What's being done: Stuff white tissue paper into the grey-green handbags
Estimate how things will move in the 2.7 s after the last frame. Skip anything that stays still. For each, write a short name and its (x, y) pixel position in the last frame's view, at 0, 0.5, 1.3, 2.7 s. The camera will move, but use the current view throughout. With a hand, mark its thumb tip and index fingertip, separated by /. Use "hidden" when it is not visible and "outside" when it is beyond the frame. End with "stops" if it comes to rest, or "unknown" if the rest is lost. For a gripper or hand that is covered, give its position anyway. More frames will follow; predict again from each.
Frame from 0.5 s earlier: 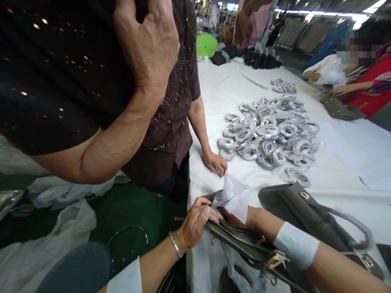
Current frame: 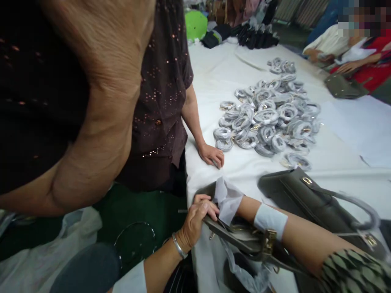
grey-green handbag: (238, 232) (243, 240) (247, 236) (240, 229)
crumpled white tissue paper: hidden hidden (252, 221) (241, 209)
left hand: (204, 205)/(216, 224) (211, 215)/(210, 228) (246, 218)/(243, 217) unknown

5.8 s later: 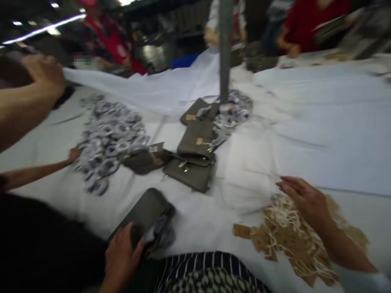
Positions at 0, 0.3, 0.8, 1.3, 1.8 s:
grey-green handbag: (144, 221) (142, 231) (144, 231) (164, 209) (166, 207)
crumpled white tissue paper: hidden (150, 236) (149, 233) (149, 221) (152, 220)
left hand: (142, 233)/(135, 222) (118, 257)/(102, 249) (136, 237)/(128, 217) (139, 236)/(139, 235) (140, 226)/(153, 217)
right hand: (279, 184)/(279, 177) (181, 249)/(180, 240) (161, 234)/(160, 234) (149, 189)/(149, 188) (156, 185)/(158, 185)

